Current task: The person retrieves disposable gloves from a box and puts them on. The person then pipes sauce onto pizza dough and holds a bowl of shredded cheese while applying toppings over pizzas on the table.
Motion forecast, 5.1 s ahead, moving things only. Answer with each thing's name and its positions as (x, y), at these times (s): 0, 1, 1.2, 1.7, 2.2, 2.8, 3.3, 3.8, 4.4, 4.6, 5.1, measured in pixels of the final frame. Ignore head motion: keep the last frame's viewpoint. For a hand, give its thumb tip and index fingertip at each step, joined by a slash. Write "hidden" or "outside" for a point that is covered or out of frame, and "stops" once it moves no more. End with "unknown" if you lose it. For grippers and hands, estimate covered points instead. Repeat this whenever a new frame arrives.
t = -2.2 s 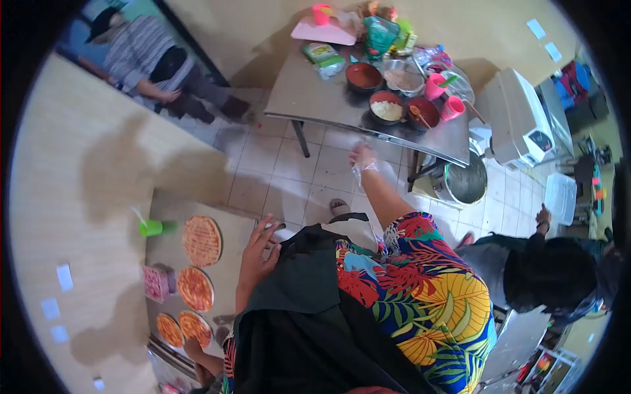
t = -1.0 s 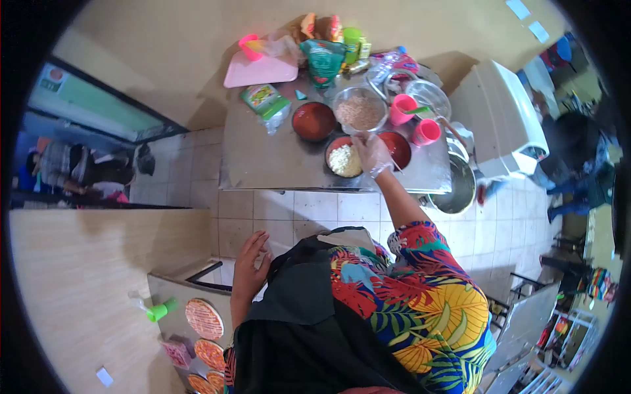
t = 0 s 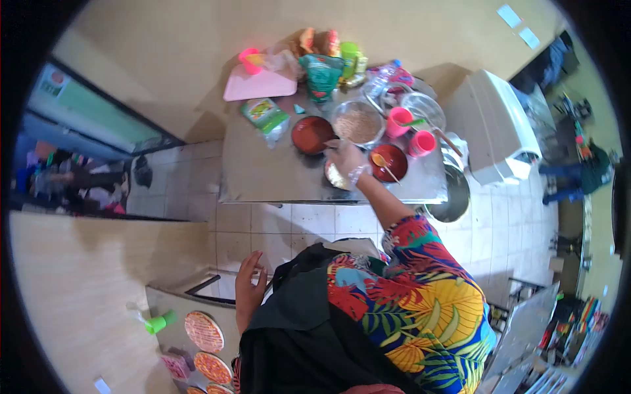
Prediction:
piping bag of pale sauce: (144, 321) (144, 321) (144, 321) (144, 321) (144, 321) (146, 328) (148, 333) (137, 342) (152, 369) (166, 372) (181, 375)
left hand: (265, 273)/(262, 253) (235, 169)/(244, 154) (241, 172)/(251, 158) (256, 247)/(250, 232) (261, 342)/(248, 335) (237, 366)/(228, 364) (220, 360)/(212, 359) (216, 354)/(209, 353) (160, 374)/(156, 361) (172, 372)/(169, 361) (181, 373)/(181, 371)
right hand: (329, 152)/(329, 145) (354, 154)/(369, 147) (354, 162)/(359, 151) (295, 142)/(286, 135) (213, 313)/(199, 309) (156, 352)/(150, 358) (146, 336)/(145, 331) (135, 344)/(134, 340) (157, 369)/(155, 366) (169, 369)/(169, 366) (172, 368)/(182, 374)

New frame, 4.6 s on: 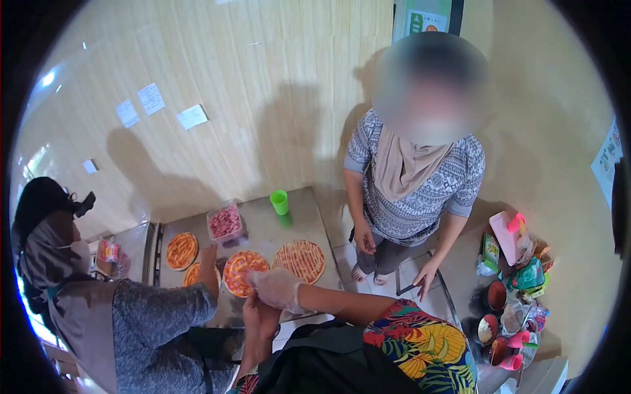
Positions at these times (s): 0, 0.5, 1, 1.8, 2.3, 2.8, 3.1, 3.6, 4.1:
piping bag of pale sauce: (252, 291) (267, 314) (266, 283) (245, 221) (252, 210) (223, 223) (221, 230) (210, 220) (214, 221)
left hand: (249, 290)/(263, 277) (254, 299)/(261, 301) (266, 290)/(272, 296) (258, 255)/(263, 261) (271, 232)/(275, 237) (241, 227)/(243, 231) (229, 226)/(230, 228) (173, 262)/(173, 262) (185, 241)/(185, 239)
right hand: (257, 291)/(258, 284) (267, 301)/(268, 315) (255, 279)/(254, 285) (234, 210)/(235, 213) (235, 206)/(239, 205) (212, 227)/(213, 223) (215, 233)/(216, 228) (208, 227)/(210, 223) (206, 228)/(206, 226)

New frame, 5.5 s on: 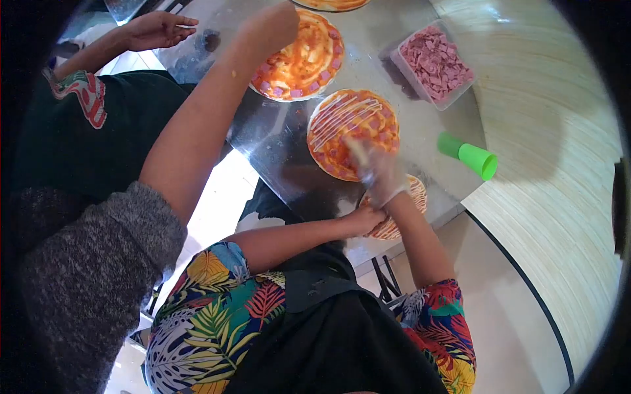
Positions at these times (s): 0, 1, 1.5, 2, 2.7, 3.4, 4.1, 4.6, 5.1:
piping bag of pale sauce: (361, 158) (367, 164) (362, 170) (369, 171) (391, 166) (385, 173) (392, 176) (403, 180) (396, 187)
left hand: (384, 223)/(384, 228) (386, 214)/(384, 224) (390, 222)/(384, 230) (393, 222)/(384, 232) (389, 224)/(386, 231) (386, 223)/(383, 230) (390, 228)/(386, 236) (398, 228)/(390, 237) (393, 233)/(389, 240)
right hand: (360, 154)/(362, 142) (367, 161)/(372, 151) (365, 165)/(369, 160) (368, 169)/(371, 159) (382, 166)/(383, 159) (385, 173)/(386, 159) (386, 181)/(389, 171) (395, 179)/(399, 169) (394, 191)/(394, 178)

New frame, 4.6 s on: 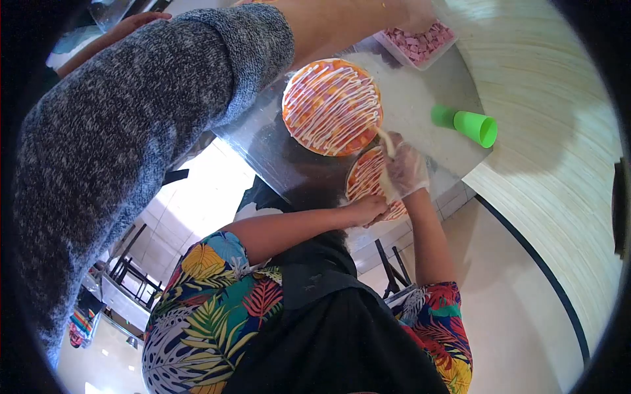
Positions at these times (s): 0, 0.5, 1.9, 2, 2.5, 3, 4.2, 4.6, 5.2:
piping bag of pale sauce: (389, 151) (382, 159) (425, 224) (435, 221) (425, 181) (357, 103) (336, 96) (332, 119) (367, 101)
left hand: (390, 205)/(382, 216) (385, 211)/(381, 219) (411, 259)/(410, 269) (413, 263)/(413, 272) (392, 248)/(392, 255) (277, 33)/(274, 30) (265, 65)/(261, 69) (345, 158)/(346, 166) (374, 178)/(374, 188)
right hand: (379, 149)/(383, 139) (379, 163)/(378, 148) (417, 248)/(396, 251) (415, 240)/(402, 240) (414, 166)/(414, 158) (344, 90)/(346, 81) (328, 96)/(330, 89) (325, 113)/(326, 107) (349, 96)/(352, 86)

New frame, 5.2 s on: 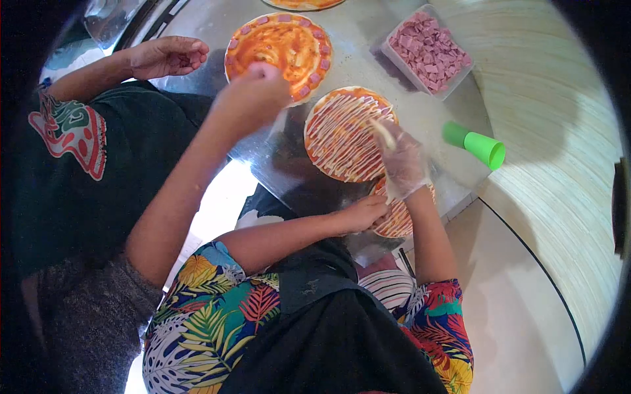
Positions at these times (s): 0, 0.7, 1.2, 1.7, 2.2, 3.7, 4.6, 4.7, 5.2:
piping bag of pale sauce: (386, 140) (365, 175) (393, 173) (403, 178) (444, 203) (514, 130) (525, 188) (519, 188) (519, 188)
brown bowl of shredded cheese: hidden hidden hidden hidden hidden hidden (366, 339) (363, 337) (388, 323)
left hand: (385, 210)/(384, 219) (391, 233)/(383, 240) (395, 238)/(390, 243) (399, 242)/(393, 247) (423, 254)/(415, 246) (551, 200)/(545, 189) (496, 270)/(507, 266) (485, 278)/(494, 275) (415, 323)/(431, 312)
right hand: (371, 138)/(374, 126) (364, 172)/(364, 164) (390, 174)/(390, 160) (397, 180)/(397, 167) (450, 194)/(452, 183) (450, 270)/(450, 265) (363, 333)/(357, 337) (361, 329)/(355, 334) (380, 331)/(380, 331)

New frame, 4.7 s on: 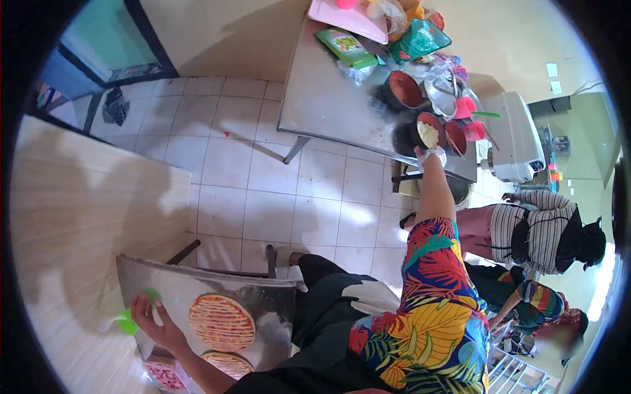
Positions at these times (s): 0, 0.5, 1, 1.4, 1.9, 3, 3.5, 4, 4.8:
brown bowl of shredded cheese: (429, 132) (365, 167) (242, 378) outside outside (251, 366) (271, 375) (292, 380) (292, 377)
left hand: (155, 304)/(141, 298) (278, 287)/(248, 262) (250, 384)/(219, 370) outside outside (262, 369)/(256, 369) (284, 377)/(277, 376) (304, 381)/(295, 381) (304, 381)/(296, 376)
right hand: (416, 149)/(430, 147) (388, 169)/(392, 156) (237, 353)/(217, 348) outside outside (219, 344)/(217, 342) (202, 323)/(200, 321) (213, 344)/(211, 343) (236, 351)/(234, 349)

